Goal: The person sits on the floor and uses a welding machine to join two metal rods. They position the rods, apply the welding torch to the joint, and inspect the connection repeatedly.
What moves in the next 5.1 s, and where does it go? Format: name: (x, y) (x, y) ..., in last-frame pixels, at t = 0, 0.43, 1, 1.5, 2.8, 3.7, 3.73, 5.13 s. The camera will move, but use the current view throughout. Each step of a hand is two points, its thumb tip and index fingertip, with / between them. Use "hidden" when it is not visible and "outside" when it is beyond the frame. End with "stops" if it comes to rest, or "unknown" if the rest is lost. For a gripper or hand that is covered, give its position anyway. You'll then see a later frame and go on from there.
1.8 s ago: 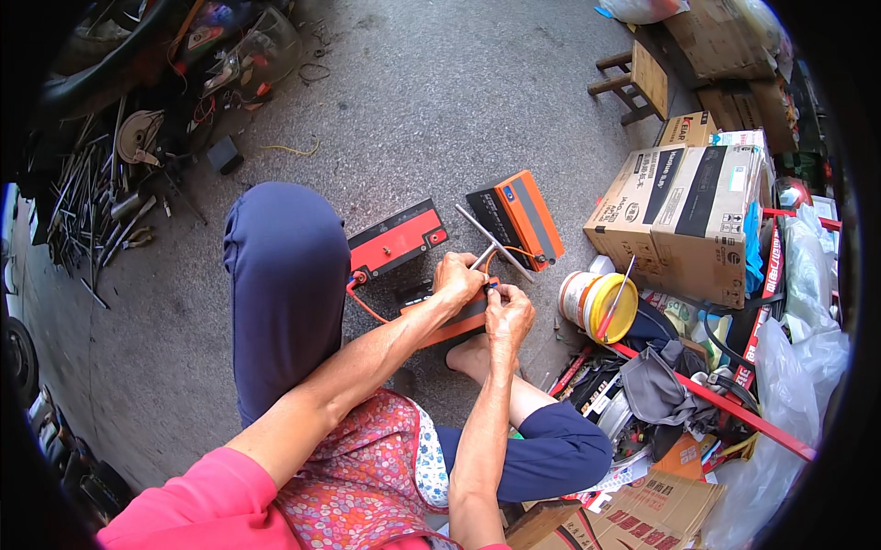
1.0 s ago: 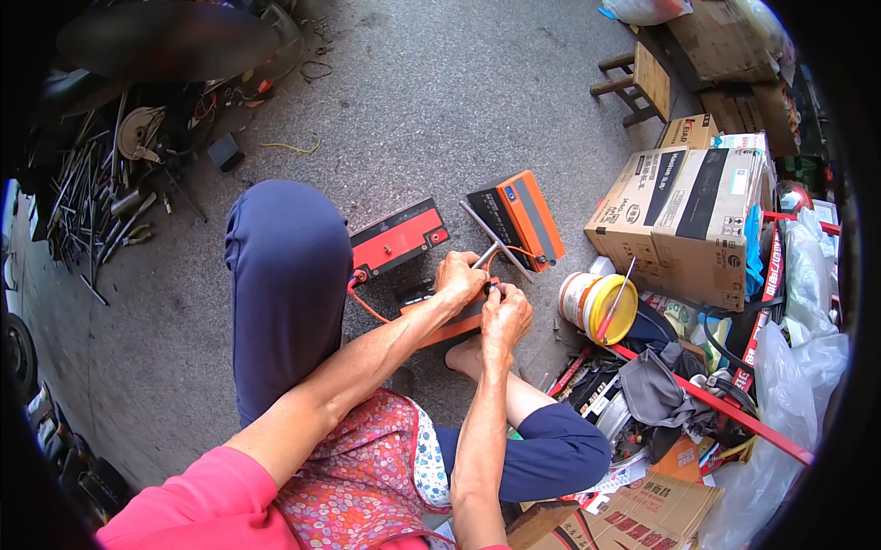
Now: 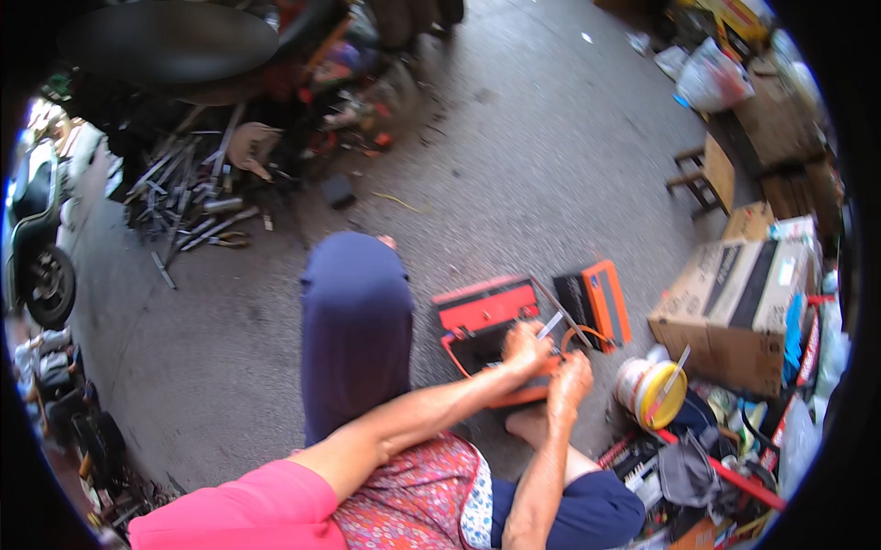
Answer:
metal T-handle socket wrench: (551, 326) (551, 319) (531, 308) (532, 308) (551, 329) (559, 328) stops
left hand: (548, 340)/(547, 334) (545, 337)/(545, 331) (536, 321)/(538, 316) (538, 320)/(541, 315) (554, 352)/(554, 343) (570, 354)/(561, 344) (569, 354)/(562, 344) (561, 353)/(557, 346)

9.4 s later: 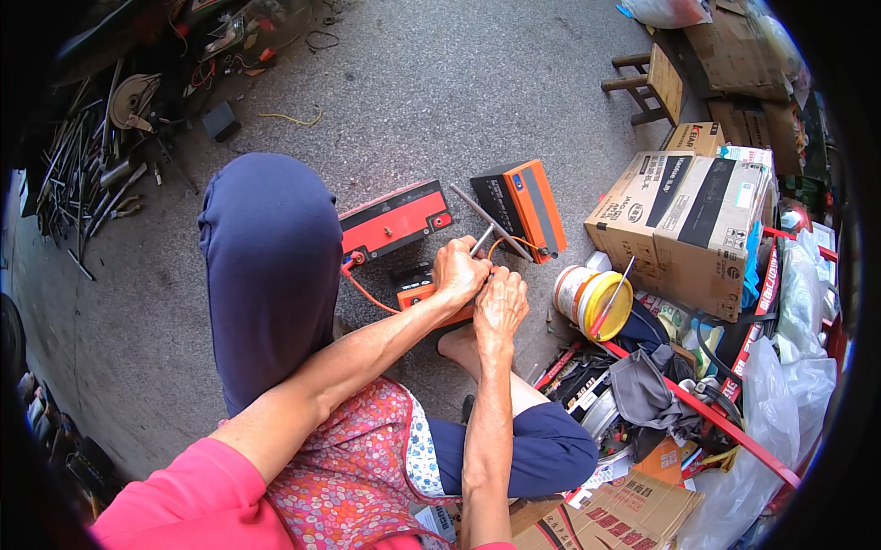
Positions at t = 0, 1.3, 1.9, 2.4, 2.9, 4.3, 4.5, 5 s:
metal T-handle socket wrench: (482, 241) (481, 238) (482, 238) (480, 238) (473, 231) (465, 223) (469, 224) (570, 345)
left hand: (486, 262)/(476, 258) (484, 262)/(475, 257) (483, 262)/(476, 257) (484, 262)/(474, 258) (475, 254)/(468, 249) (473, 250)/(464, 244) (477, 250)/(471, 245) (566, 348)/(577, 337)
right hand: (490, 278)/(495, 278) (492, 278)/(497, 276) (488, 283)/(492, 274) (490, 282)/(493, 277) (491, 278)/(496, 281) (547, 245)/(552, 254) (548, 243)/(550, 257) (602, 319)/(586, 325)

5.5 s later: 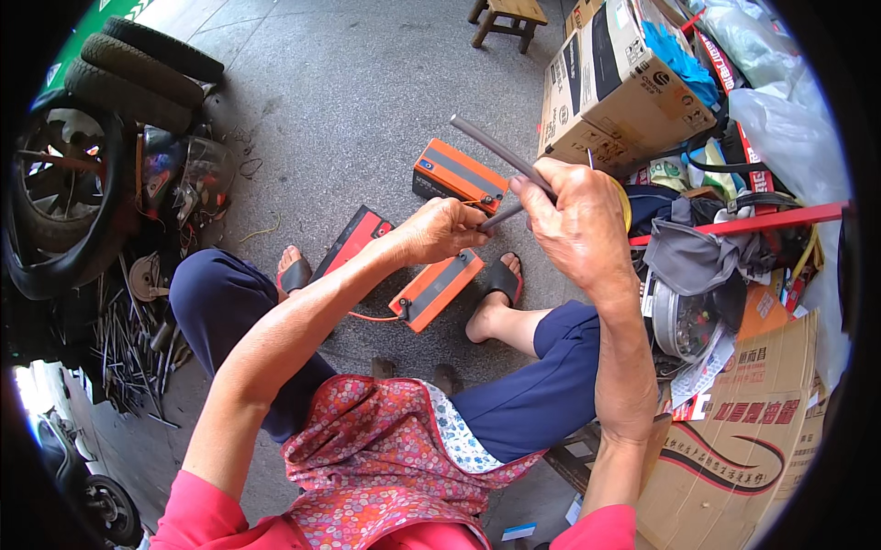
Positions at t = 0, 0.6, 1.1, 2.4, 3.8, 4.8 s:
left hand: (486, 239)/(488, 237) (495, 246)/(493, 244) (492, 244)/(490, 243) (508, 233)/(508, 227) (504, 225)/(500, 222) (511, 227)/(503, 224)
right hand: (522, 177)/(542, 196) (522, 185)/(542, 201) (515, 188)/(531, 194) (574, 187)/(578, 170) (553, 202)/(538, 166) (549, 207)/(526, 169)

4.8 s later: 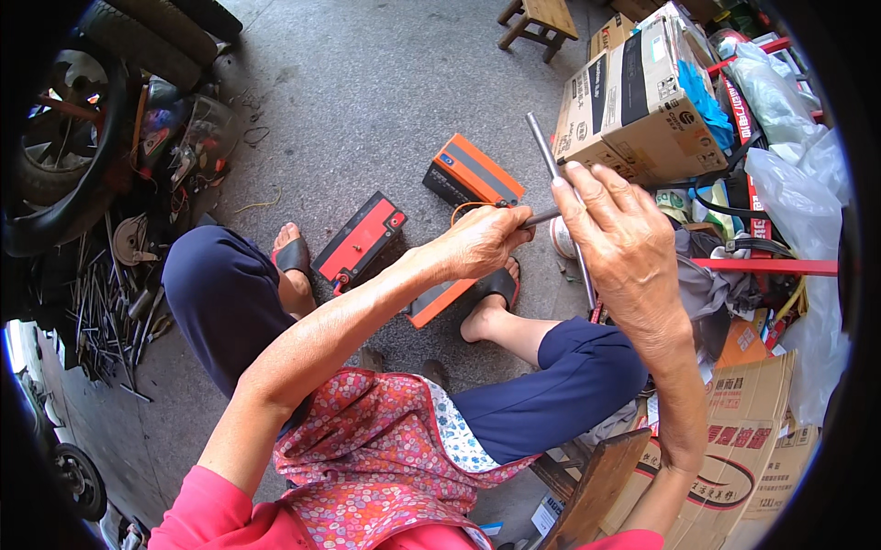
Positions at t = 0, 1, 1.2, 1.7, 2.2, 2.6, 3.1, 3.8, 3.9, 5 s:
metal T-handle socket wrench: (540, 217) (517, 218) (527, 204) (551, 189) (557, 177) (562, 176) (562, 176) (564, 181) (563, 181) (566, 153)
left hand: (529, 236)/(521, 232) (500, 235)/(502, 228) (497, 228)/(496, 222) (522, 208)/(519, 206) (537, 198)/(529, 195) (541, 194)/(535, 192) (540, 196)/(534, 193) (543, 195)/(538, 193) (542, 195)/(536, 193) (554, 171)/(548, 170)
right hand: (582, 227)/(567, 187) (550, 208)/(550, 195) (557, 187)/(554, 168) (590, 183)/(595, 161) (590, 162)/(593, 148) (598, 162)/(599, 142) (600, 164)/(601, 155) (600, 167)/(600, 151) (598, 167)/(598, 151) (606, 165)/(592, 137)

